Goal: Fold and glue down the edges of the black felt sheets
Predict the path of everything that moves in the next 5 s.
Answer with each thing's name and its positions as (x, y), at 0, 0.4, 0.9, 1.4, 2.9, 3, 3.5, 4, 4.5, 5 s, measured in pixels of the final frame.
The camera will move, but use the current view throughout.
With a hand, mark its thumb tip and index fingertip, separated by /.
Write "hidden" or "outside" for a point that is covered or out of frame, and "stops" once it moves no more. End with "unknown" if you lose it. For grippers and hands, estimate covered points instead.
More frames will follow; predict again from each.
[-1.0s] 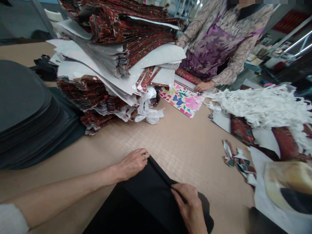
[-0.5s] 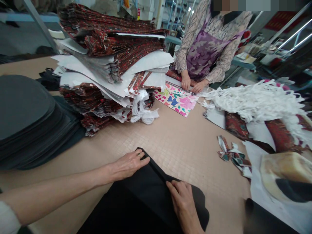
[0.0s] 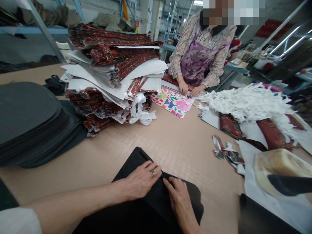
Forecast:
black felt sheet: (144, 203) (144, 202) (154, 201) (159, 202) (159, 188) (158, 186) (152, 203) (142, 223) hidden hidden
black felt sheet: hidden hidden hidden hidden hidden hidden (181, 183) (181, 183) (142, 187) (142, 189)
left hand: (153, 180)/(160, 172) (151, 168)/(156, 167) (158, 177)/(167, 181) (158, 182)/(173, 180) (184, 194)/(196, 191) (177, 191)/(189, 187) (151, 170)/(154, 169) unknown
right hand: (172, 188)/(163, 179) (173, 187)/(172, 179) (186, 188)/(179, 186) (207, 203)/(198, 192) (212, 208)/(203, 193) (220, 212)/(206, 196) (200, 201)/(196, 201) (168, 207)/(163, 203) (149, 175)/(155, 163) (151, 181)/(147, 177)

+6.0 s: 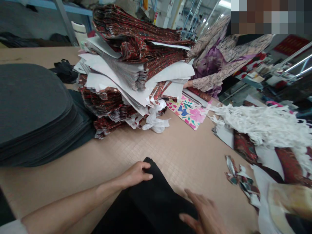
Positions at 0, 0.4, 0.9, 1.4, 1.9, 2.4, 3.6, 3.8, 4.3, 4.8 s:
black felt sheet: (151, 205) (146, 199) (145, 198) (144, 202) (147, 214) (146, 214) (148, 210) (150, 219) (158, 224) (159, 223)
left hand: (153, 176)/(151, 178) (153, 166)/(152, 166) (152, 163)/(152, 166) (153, 164)/(152, 167) (150, 162)/(151, 166) (151, 162)/(154, 159) (155, 175)/(162, 166) (167, 216)/(177, 198) (172, 204)/(179, 202) (172, 204)/(181, 204)
right hand: (184, 215)/(183, 194) (154, 165)/(152, 168) (157, 171)/(154, 165) (159, 178)/(157, 169) (180, 204)/(175, 197) (183, 210)/(175, 198) (183, 212)/(175, 199) (184, 212)/(175, 198) (189, 210)/(185, 203) (192, 211)/(186, 202)

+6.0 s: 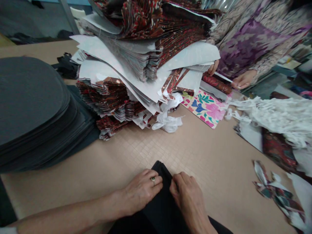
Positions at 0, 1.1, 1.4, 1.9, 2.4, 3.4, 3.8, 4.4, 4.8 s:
black felt sheet: (158, 211) (160, 211) (160, 212) (161, 214) (164, 219) outside outside outside outside
left hand: (156, 192)/(164, 188) (160, 172)/(167, 173) (165, 181)/(165, 181) (164, 197)/(173, 184) (164, 189)/(170, 174) outside/(187, 225) (189, 223)/(199, 224) (188, 219)/(200, 217) (188, 225)/(203, 222)
right hand: (175, 178)/(173, 185) (179, 190)/(175, 183) (181, 203)/(174, 190) (182, 205)/(175, 187) (197, 226)/(193, 210) outside outside/(201, 220) (212, 233)/(204, 225) outside/(205, 226)

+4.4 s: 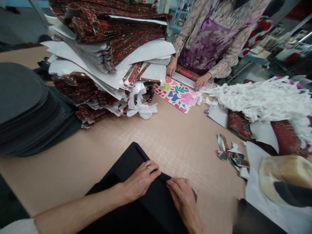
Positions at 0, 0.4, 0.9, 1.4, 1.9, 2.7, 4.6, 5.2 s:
black felt sheet: (144, 200) (146, 203) (150, 203) (153, 205) (149, 194) (151, 196) (117, 228) hidden
black felt sheet: hidden hidden hidden hidden hidden hidden (141, 183) (130, 181)
left hand: (153, 178)/(162, 176) (154, 183)/(165, 180) (153, 183)/(165, 181) (156, 183)/(168, 181) (171, 198)/(184, 191) (179, 201)/(194, 196) (79, 226)/(108, 223) (130, 157)/(130, 162)
right hand: (170, 186)/(165, 182) (176, 193)/(167, 183) (191, 202)/(182, 190) (194, 204)/(183, 191) (205, 208)/(196, 196) (207, 211)/(199, 198) (145, 211)/(141, 202) (143, 179)/(141, 171)

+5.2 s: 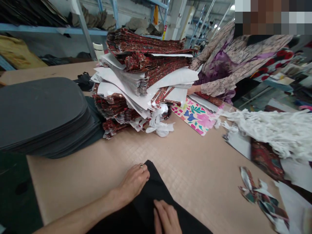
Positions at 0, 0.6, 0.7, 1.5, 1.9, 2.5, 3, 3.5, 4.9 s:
black felt sheet: (146, 205) (149, 209) (149, 210) (154, 221) (154, 225) (153, 225) (146, 210) (147, 200) (141, 196)
left hand: (147, 176)/(146, 182) (146, 192)/(147, 184) (148, 193)/(149, 188) (144, 209)/(142, 204) (142, 212)/(141, 205) (144, 233)/(144, 226) (152, 175)/(153, 172) (154, 168)/(153, 168) (153, 164)/(150, 170)
right hand: (160, 206)/(158, 196) (165, 197)/(161, 190) (166, 200)/(161, 192) (172, 230)/(170, 218) outside/(181, 222) (171, 180)/(170, 169) (158, 183)/(161, 173) (155, 168)/(155, 170) (155, 175)/(151, 166)

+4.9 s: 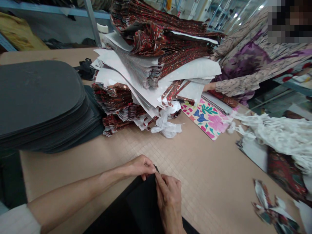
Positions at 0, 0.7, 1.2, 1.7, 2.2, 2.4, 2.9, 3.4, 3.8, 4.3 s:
black felt sheet: (141, 208) (148, 227) (149, 232) outside outside outside (149, 233) outside outside outside
left hand: (158, 171)/(153, 176) (154, 170)/(155, 171) (158, 175)/(159, 177) (148, 186)/(166, 185) (147, 189)/(167, 193) (147, 191)/(167, 195) (148, 189)/(163, 185) (149, 182)/(161, 182) (167, 211)/(175, 215) (174, 220)/(177, 222)
right hand: (158, 183)/(155, 173) (180, 223)/(178, 216) (183, 228)/(178, 220) outside/(177, 222) outside/(175, 221) outside/(176, 217) outside/(174, 215) outside/(176, 217) outside/(194, 219) outside/(188, 228)

